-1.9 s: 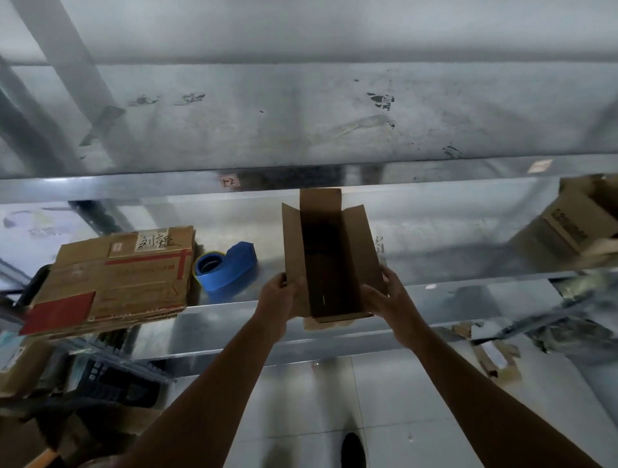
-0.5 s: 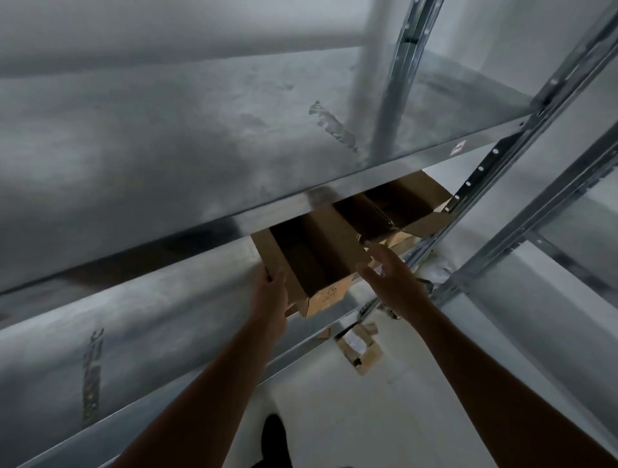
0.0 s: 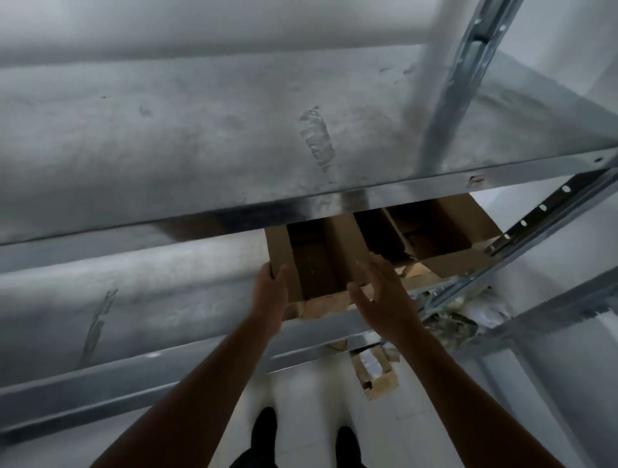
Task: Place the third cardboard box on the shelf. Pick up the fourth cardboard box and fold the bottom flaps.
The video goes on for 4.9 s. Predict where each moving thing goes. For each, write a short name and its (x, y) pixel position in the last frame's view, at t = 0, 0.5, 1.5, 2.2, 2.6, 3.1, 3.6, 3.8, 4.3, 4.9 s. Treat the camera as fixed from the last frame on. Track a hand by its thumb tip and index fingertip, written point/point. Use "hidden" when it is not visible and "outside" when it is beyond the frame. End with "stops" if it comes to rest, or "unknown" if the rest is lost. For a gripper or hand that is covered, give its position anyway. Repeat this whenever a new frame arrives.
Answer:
open brown cardboard box marked Algn: (317, 264) (320, 251) stops
left hand: (286, 265)/(290, 262) (194, 325)/(184, 311) outside outside outside outside outside outside outside outside
right hand: (348, 283)/(358, 257) (225, 336)/(220, 295) outside outside outside outside outside outside outside outside

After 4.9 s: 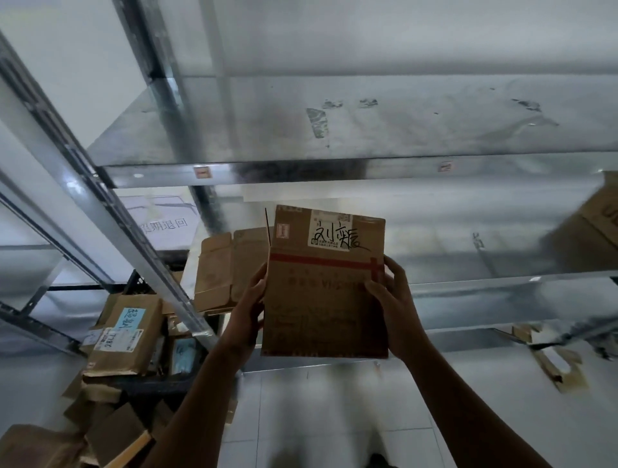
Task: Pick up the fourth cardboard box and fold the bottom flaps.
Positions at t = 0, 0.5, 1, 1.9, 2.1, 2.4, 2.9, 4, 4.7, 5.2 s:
red-striped cardboard box with handwritten label: (323, 284) (477, 275) (506, 250) (512, 237) (519, 235) (517, 237) (501, 242) (496, 244) (490, 243) (486, 237)
left hand: (272, 279)/(274, 270) (440, 267)/(426, 244) (477, 215)/(464, 222) (508, 239)/(475, 231) (524, 234)/(487, 227) (525, 238)/(472, 234) (486, 238)/(463, 228) (474, 233)/(467, 228) (469, 235)/(461, 228) (463, 223)/(457, 216)
right hand: (365, 279)/(375, 258) (539, 268)/(530, 245) (550, 254)/(554, 232) (567, 237)/(543, 222) (579, 230)/(542, 225) (578, 229)/(538, 233) (538, 232)/(540, 219) (531, 226)/(525, 220) (525, 227)/(515, 218) (516, 222)/(511, 211)

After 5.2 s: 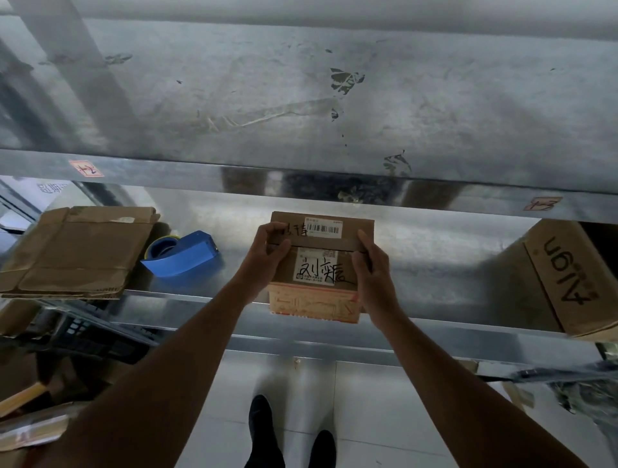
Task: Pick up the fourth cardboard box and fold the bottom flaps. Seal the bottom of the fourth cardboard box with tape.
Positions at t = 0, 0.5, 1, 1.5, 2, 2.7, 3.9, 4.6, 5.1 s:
red-striped cardboard box with handwritten label: (320, 262) (319, 291) (313, 272) (305, 269) (299, 271) (304, 272) (314, 270) stops
blue tape dispenser: (180, 255) (180, 255) (180, 255) (180, 255) (184, 254) (254, 232) (294, 249) stops
left hand: (287, 240)/(286, 230) (287, 278)/(284, 268) (284, 244)/(284, 241) (246, 244)/(242, 234) (192, 263)/(178, 240) (255, 251)/(247, 219) (299, 264)/(287, 236) stops
right hand: (356, 250)/(359, 232) (355, 284)/(351, 271) (337, 260)/(343, 240) (313, 271)/(327, 243) (300, 275)/(326, 241) (311, 269)/(328, 239) (344, 248)/(337, 254) (373, 259)/(369, 267) (364, 262)/(360, 270)

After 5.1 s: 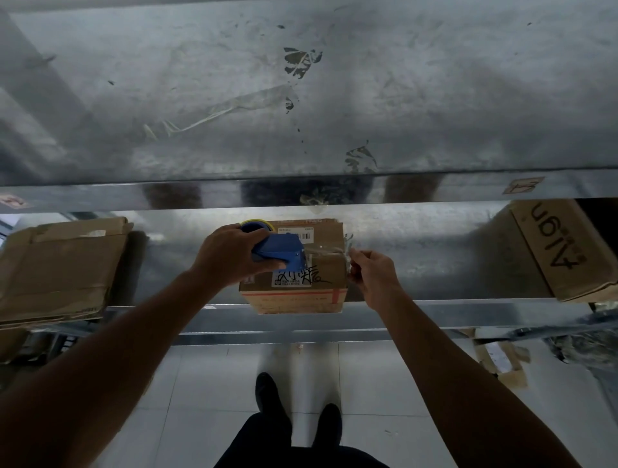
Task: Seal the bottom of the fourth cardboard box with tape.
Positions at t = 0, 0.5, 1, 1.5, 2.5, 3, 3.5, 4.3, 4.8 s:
red-striped cardboard box with handwritten label: (297, 267) (296, 269) (293, 268) (291, 267) (285, 261) (286, 261) (278, 262) (270, 258) (272, 258)
blue tape dispenser: (273, 246) (273, 247) (275, 248) (233, 244) (176, 248) (191, 252) (191, 265) (182, 251) (157, 253)
left hand: (279, 262)/(264, 237) (281, 265)/(265, 236) (278, 265)/(262, 237) (252, 241)/(236, 226) (209, 241)/(195, 243) (229, 246)/(211, 242) (223, 262)/(202, 241) (213, 245)/(183, 242) (187, 243)/(162, 247)
right hand: (349, 251)/(346, 259) (346, 244)/(343, 249) (311, 266)/(313, 237) (310, 267)/(316, 234) (277, 254)/(295, 226) (277, 256)/(296, 229) (247, 261)/(275, 228) (229, 263)/(241, 220) (223, 265)/(244, 237)

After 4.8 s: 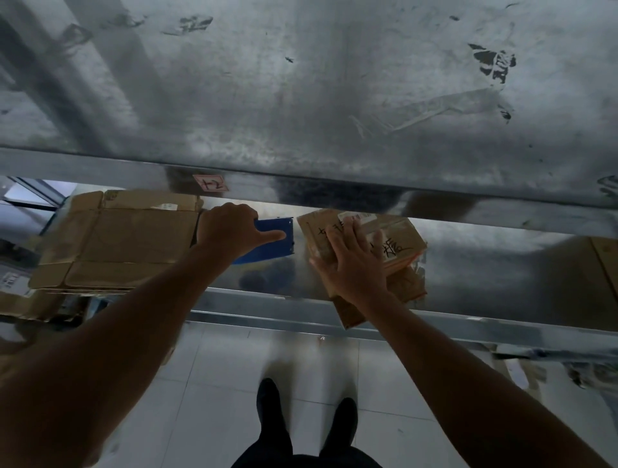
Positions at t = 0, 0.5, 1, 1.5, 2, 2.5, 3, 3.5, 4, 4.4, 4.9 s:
red-striped cardboard box with handwritten label: (365, 259) (369, 247) (371, 250) stops
blue tape dispenser: (263, 241) (286, 245) (326, 247) (344, 251) (344, 250) (347, 252) (346, 252) (343, 251) (305, 247) (314, 260) (307, 263)
left hand: (287, 233)/(249, 232) (305, 240)/(268, 236) (338, 254)/(313, 229) (352, 264)/(338, 228) (344, 266)/(341, 231) (351, 266)/(344, 230) (349, 270)/(343, 233) (344, 268)/(339, 234) (325, 244)/(304, 227) (341, 258)/(316, 246) (334, 263)/(308, 250)
right hand: (313, 259)/(330, 232) (355, 273)/(348, 243) (369, 277)/(369, 237) (370, 248)/(365, 246) (368, 250)/(358, 238) (371, 253)/(360, 245) (369, 253)/(363, 248) (382, 245)/(376, 245) (397, 244)/(396, 252) (407, 266)/(403, 273) (413, 271)/(407, 279)

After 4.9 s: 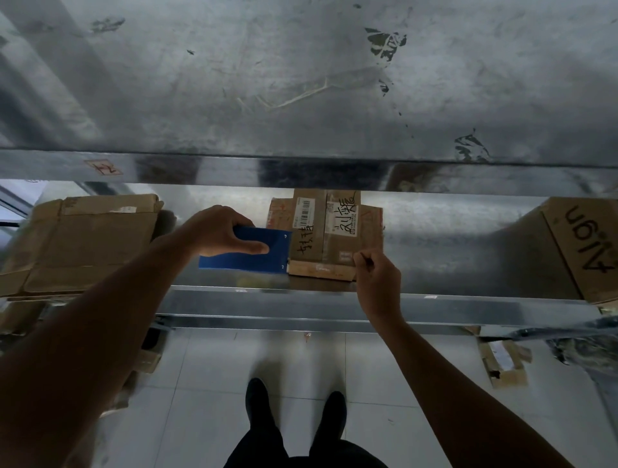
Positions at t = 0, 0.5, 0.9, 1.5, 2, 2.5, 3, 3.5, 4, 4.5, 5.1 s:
blue tape dispenser: (249, 250) (237, 246) (239, 246) (240, 243) (234, 243) (237, 250) (207, 246) (229, 248) (231, 239) (234, 244) (225, 241)
left hand: (266, 246)/(256, 239) (255, 244)/(241, 236) (258, 244)/(240, 237) (260, 240)/(241, 232) (255, 239)/(237, 233) (255, 244)/(240, 236) (218, 239)/(211, 236) (250, 246)/(218, 238) (244, 235)/(218, 223) (249, 237)/(217, 234) (234, 238)/(205, 234)
right hand: (359, 253)/(355, 261) (362, 247)/(360, 256) (358, 252)/(358, 257) (353, 259)/(355, 242) (307, 247)/(306, 220) (306, 259)/(301, 233) (294, 258)/(293, 226) (289, 257)/(297, 222) (289, 256)/(294, 221) (280, 255)/(294, 228) (337, 257)/(329, 227)

